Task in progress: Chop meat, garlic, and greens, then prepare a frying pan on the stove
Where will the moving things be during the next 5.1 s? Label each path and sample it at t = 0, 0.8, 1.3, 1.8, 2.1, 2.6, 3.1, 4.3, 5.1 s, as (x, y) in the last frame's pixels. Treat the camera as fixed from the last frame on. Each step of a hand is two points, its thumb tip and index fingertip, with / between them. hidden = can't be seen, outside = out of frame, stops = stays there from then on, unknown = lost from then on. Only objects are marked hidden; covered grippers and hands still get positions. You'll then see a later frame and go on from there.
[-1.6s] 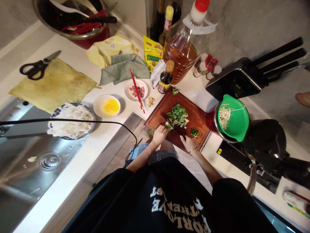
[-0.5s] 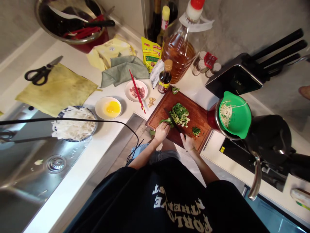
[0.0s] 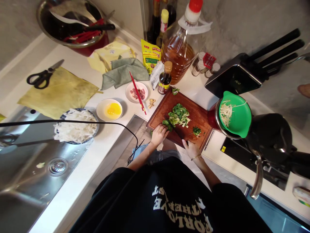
black cleaver: (176, 131) (190, 119) (226, 128) (263, 138) (263, 138) (258, 134) (260, 136) (173, 125) (176, 132)
pale mushroom: hidden hidden hidden hidden hidden hidden hidden (155, 125) (168, 124)
left hand: (168, 131)/(169, 128) (172, 119)/(173, 115) (219, 107)/(220, 105) (234, 113)/(235, 114) (229, 116)/(231, 114) (228, 115)/(230, 113) unknown
right hand: (183, 140)/(185, 144) (195, 135)/(188, 142) (226, 145)/(213, 149) (259, 153)/(243, 154) (259, 152)/(244, 154) (254, 149)/(239, 151) (256, 151)/(240, 152) (183, 131)/(185, 140) (180, 139)/(183, 143)

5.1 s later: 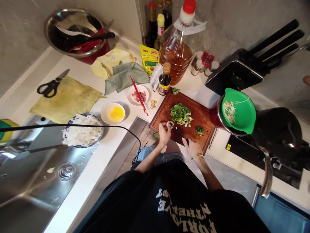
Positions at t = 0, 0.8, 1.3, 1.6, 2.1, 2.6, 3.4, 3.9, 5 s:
black cleaver: (178, 131) (177, 128) (174, 122) (175, 126) (173, 123) (173, 128) (172, 126) stops
right hand: (183, 139)/(186, 143) (185, 137)/(187, 141) (183, 134)/(183, 135) (185, 138)/(187, 141) (182, 135)/(182, 136) (183, 139)/(185, 143) (181, 140)/(183, 143) (179, 138)/(182, 142) (179, 134)/(181, 136)

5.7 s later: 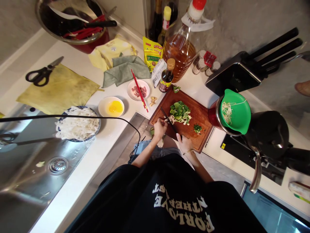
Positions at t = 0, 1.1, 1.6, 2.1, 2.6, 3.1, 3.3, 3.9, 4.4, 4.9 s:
black cleaver: (170, 122) (180, 128) (173, 131) (174, 132) (203, 128) (214, 126) (204, 128) (198, 130) (196, 130) (195, 128)
pale mushroom: (169, 120) (174, 122) (174, 117) stops
left hand: (165, 121)/(165, 122) (177, 125)/(173, 122) (177, 117)/(175, 116) (173, 118)/(173, 118) (169, 114)/(168, 112) (192, 119)/(195, 110) (189, 120)/(191, 114) (191, 117)/(191, 112) (187, 118)/(186, 115) (187, 117)/(188, 115)
right hand: (177, 134)/(179, 137) (182, 136)/(187, 134) (182, 141)/(185, 140) (182, 142)/(185, 141) (205, 147)/(200, 151) (215, 142)/(208, 146) (206, 142)/(199, 146) (198, 145)/(192, 150) (196, 145)/(191, 149) (196, 143)/(190, 146)

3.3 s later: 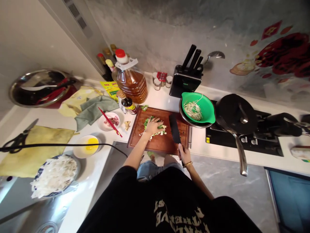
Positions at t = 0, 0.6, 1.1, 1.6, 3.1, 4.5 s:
black cleaver: (175, 132) (173, 135) (172, 136) (171, 135) (169, 126) (166, 126)
left hand: (163, 129)/(163, 124) (163, 126)/(162, 122) (160, 129)/(159, 126) (161, 128)/(161, 126) (155, 125)/(156, 122) (165, 125)/(165, 124)
right hand: (180, 144)/(179, 150) (177, 150)/(175, 156) (176, 150)/(175, 156) (175, 149)/(174, 154) (173, 138)/(175, 140) (170, 138)/(175, 138)

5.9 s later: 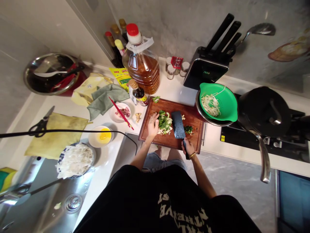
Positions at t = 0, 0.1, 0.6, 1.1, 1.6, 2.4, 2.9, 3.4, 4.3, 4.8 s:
black cleaver: (179, 127) (177, 128) (170, 134) (184, 121) (236, 109) (233, 114) (217, 100) (213, 96) (184, 125) (173, 140)
chopped leafy greens: (164, 122) (164, 122) (165, 120) (179, 108) (217, 100) (210, 103) stops
left hand: (157, 120)/(159, 115) (158, 121)/(160, 115) (171, 124)/(168, 119) (188, 110)/(187, 104) (234, 95)/(229, 91) (180, 97)/(181, 95) (193, 104)/(197, 94) unknown
right hand: (184, 137)/(181, 144) (184, 138)/(180, 145) (174, 141)/(170, 148) (188, 133)/(181, 141) (239, 118)/(229, 127) (236, 130)/(227, 135) (215, 117)/(208, 124) (212, 112)/(205, 119) (186, 140)/(184, 147) (175, 152)/(171, 159)

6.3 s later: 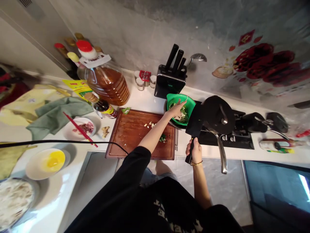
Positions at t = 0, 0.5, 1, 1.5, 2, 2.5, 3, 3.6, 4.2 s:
black cleaver: (195, 123) (185, 128) (166, 145) (160, 143) (134, 129) stops
green plastic colander: (181, 109) (181, 109) (181, 109) (181, 109) (181, 109) (181, 109) (182, 109) (154, 103) (146, 101)
red and steel basin: (178, 114) (178, 114) (178, 114) (178, 114) (178, 114) (178, 114) (179, 114) (157, 106) (148, 107)
chopped leafy greens: (180, 113) (180, 113) (180, 113) (180, 113) (180, 113) (180, 113) (178, 111) (152, 107) (144, 104)
left hand: (182, 113)/(187, 101) (161, 111)/(162, 105) (133, 126)/(135, 123) (141, 129)/(142, 123) (112, 143)/(112, 136) (129, 138)/(132, 135) (136, 141)/(139, 138) (130, 142)/(133, 139) (119, 143)/(124, 140)
right hand: (197, 138)/(190, 142) (187, 146)/(185, 151) (164, 152)/(166, 153) (160, 158)/(162, 156) (139, 143)/(142, 141) (156, 138)/(157, 137) (181, 127)/(183, 127) (165, 120)/(166, 118) (156, 118)/(158, 116)

